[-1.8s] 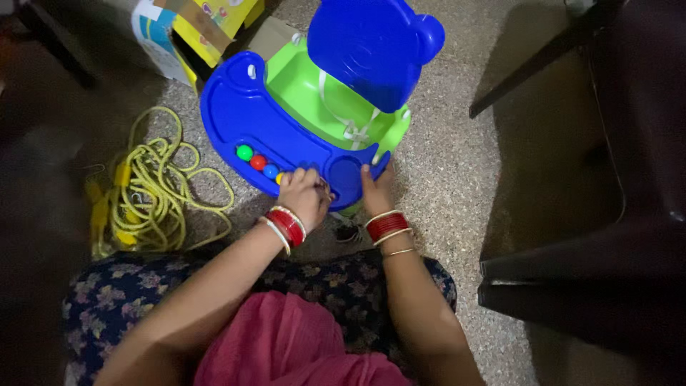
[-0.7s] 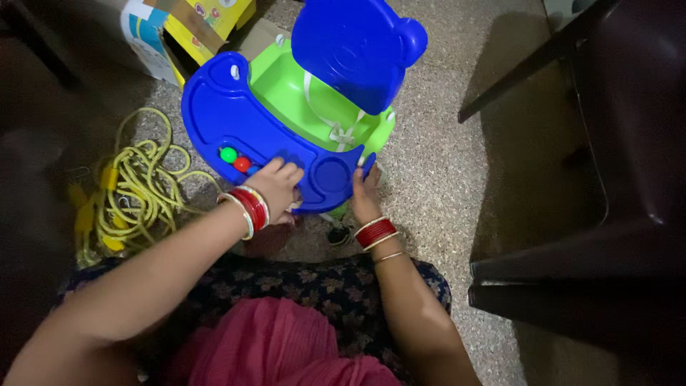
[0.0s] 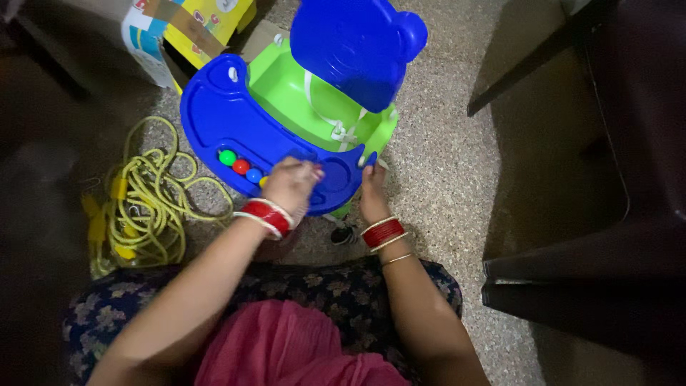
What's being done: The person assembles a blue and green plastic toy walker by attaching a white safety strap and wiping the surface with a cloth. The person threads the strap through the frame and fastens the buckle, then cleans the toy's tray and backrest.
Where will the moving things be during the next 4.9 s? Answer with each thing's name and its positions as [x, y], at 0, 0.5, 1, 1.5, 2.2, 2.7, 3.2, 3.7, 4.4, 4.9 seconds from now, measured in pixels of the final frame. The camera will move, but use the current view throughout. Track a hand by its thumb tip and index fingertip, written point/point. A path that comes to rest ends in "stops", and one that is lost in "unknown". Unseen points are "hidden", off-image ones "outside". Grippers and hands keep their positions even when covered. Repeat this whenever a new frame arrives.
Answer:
blue and green toy walker: [300, 109] [302, 98] [305, 98] [287, 99] [283, 104] [285, 96] [285, 96] [285, 96] [280, 81] [288, 81]
pink checked cloth: [289, 231] [342, 170] [337, 184] hidden hidden [289, 210] [247, 195] [221, 191] [179, 61] [185, 61]
left hand: [318, 171]/[321, 175] [349, 183]/[342, 164] [342, 199]/[345, 176] [330, 192]/[315, 165] [325, 178]/[318, 178] [286, 161]/[294, 157] [187, 140]/[202, 139] [200, 190]/[212, 176] [223, 63]/[213, 57] [239, 53]/[226, 50]
right hand: [369, 164]/[362, 153] [359, 165]/[359, 152] [366, 167]/[367, 151] [341, 178]/[351, 163] [336, 177]/[335, 170] [355, 169]/[359, 154] [271, 201]/[285, 192] [230, 121]/[238, 120] [247, 195]/[250, 168] [248, 200]/[251, 171]

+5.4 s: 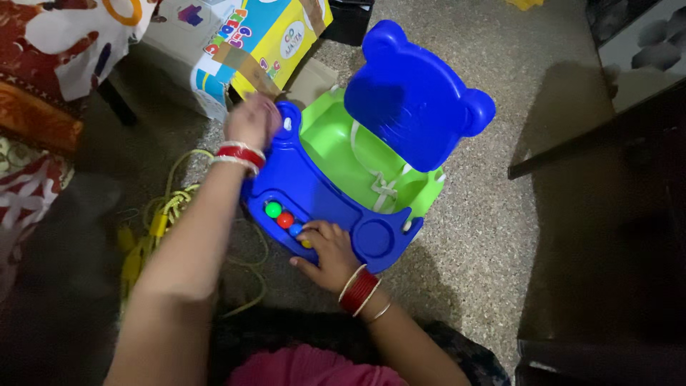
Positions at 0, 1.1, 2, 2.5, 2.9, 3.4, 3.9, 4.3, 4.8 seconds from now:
blue and green toy walker: [356, 163] [361, 172] [357, 167] [344, 172] [330, 176] [362, 195] [360, 207] stops
pink checked cloth: [257, 107] [252, 100] [264, 131] [246, 148] [280, 121] [155, 114] [174, 248] stops
white safety strap with buckle: [383, 188] [383, 188] [383, 188] [383, 188] [383, 188] [383, 188] [389, 213] [422, 194] [387, 213]
left hand: [267, 107]/[270, 104] [291, 125]/[270, 121] [329, 100]/[330, 79] [306, 120]/[303, 113] [269, 105]/[267, 99] [137, 129]/[119, 98] [294, 224]/[285, 207] [372, 227]/[374, 199] [366, 201]/[364, 185]
right hand: [294, 263]/[300, 239] [319, 238]/[322, 219] [347, 221]/[368, 222] [343, 228]/[365, 225] [343, 237]/[364, 231] [373, 239]/[386, 240] [384, 233]/[379, 225] [424, 189]/[418, 187] [396, 242]/[397, 223]

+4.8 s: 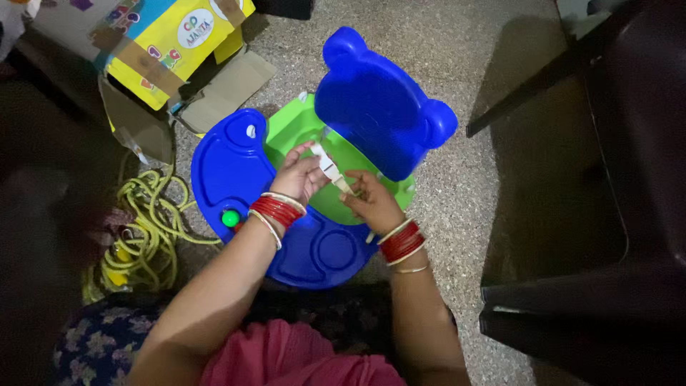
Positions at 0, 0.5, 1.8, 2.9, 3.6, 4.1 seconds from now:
white safety strap with buckle: [330, 169] [315, 187] [310, 200] [316, 165] [347, 160] [349, 117]
left hand: [314, 162]/[312, 147] [307, 155]/[311, 160] [283, 165]/[285, 141] [298, 157]/[305, 142] [343, 175]/[343, 157] [303, 105]/[304, 95]
right hand: [341, 197]/[342, 179] [322, 210]/[337, 209] [348, 219]/[340, 204] [359, 173]/[359, 171] [386, 160]/[390, 154] [403, 154]/[409, 150]

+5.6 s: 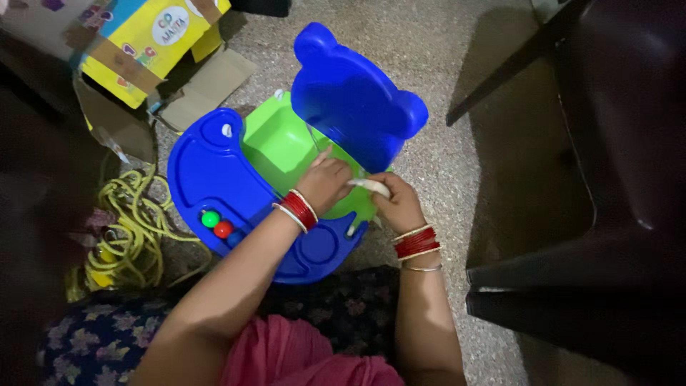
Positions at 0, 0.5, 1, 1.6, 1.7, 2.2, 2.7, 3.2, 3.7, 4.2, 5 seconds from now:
blue and green toy walker: [292, 166] [292, 166] [292, 166] [292, 166] [292, 166] [292, 166] [292, 166] [292, 166] [292, 166] [292, 166] [337, 126]
white safety strap with buckle: [359, 183] [353, 184] [341, 187] [314, 159] [325, 144] [392, 164] [374, 175] [381, 191] [379, 192] [381, 190] [362, 209]
left hand: [351, 189]/[349, 176] [350, 198]/[352, 175] [336, 197]/[340, 188] [321, 173]/[325, 160] [317, 155]/[320, 143] [259, 28]/[265, 34] [312, 47]/[312, 55] [326, 63]/[321, 68] [332, 64]/[328, 66] [353, 75]/[352, 73] [333, 214]/[340, 194]
right hand: [371, 198]/[367, 184] [358, 194]/[361, 180] [345, 195]/[350, 186] [347, 188]/[355, 183] [364, 178]/[366, 172] [463, 126]/[457, 123] [385, 105]/[380, 104] [378, 101]/[375, 102] [377, 100]/[374, 103] [372, 96]/[370, 102] [402, 124]/[394, 130]

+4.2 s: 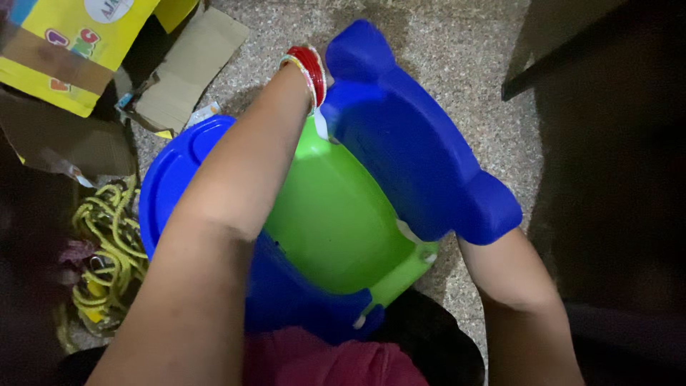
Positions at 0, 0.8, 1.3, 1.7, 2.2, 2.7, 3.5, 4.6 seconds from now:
blue and green toy walker: [330, 204] [350, 163] [329, 187] [305, 231] stops
white safety strap with buckle: [409, 233] [404, 295] [434, 337] [404, 380] outside outside [443, 366] outside
left hand: [372, 62]/[371, 57] [345, 282]/[355, 252] [285, 291]/[279, 273] [368, 350]/[374, 306] [389, 304]/[375, 251] [379, 253]/[386, 243] [377, 237]/[385, 224] [362, 279]/[365, 251]
right hand: [402, 103]/[397, 108] [442, 136]/[429, 143] [405, 207]/[392, 214] [393, 216]/[378, 219] [407, 200]/[401, 208] [427, 220]/[421, 219] [419, 214]/[409, 213] [419, 216]/[414, 217]

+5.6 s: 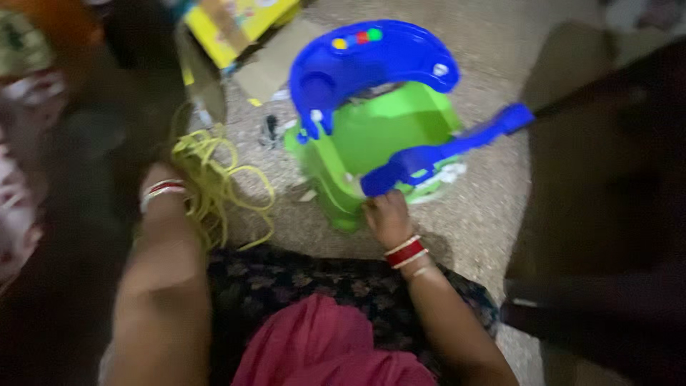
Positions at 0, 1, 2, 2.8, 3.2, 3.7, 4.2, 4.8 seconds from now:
blue and green toy walker: [386, 129] [405, 138] [395, 134] [396, 125] [398, 125] [394, 125] [390, 125] [385, 125]
pink checked cloth: hidden [446, 182] [411, 168] [406, 144] [444, 157] [450, 138] [475, 125] [463, 124]
left hand: [187, 185]/[173, 177] [423, 127]/[409, 121] [413, 132]/[402, 136] [409, 132]/[402, 135] [412, 133]/[404, 136] [411, 137]/[402, 140] stops
right hand: [366, 206]/[369, 193] [478, 171]/[467, 163] [428, 161]/[437, 138] [418, 166]/[414, 153] [473, 139]/[485, 124] [451, 143]/[466, 118] [457, 126]/[472, 111] [460, 122]/[463, 106]

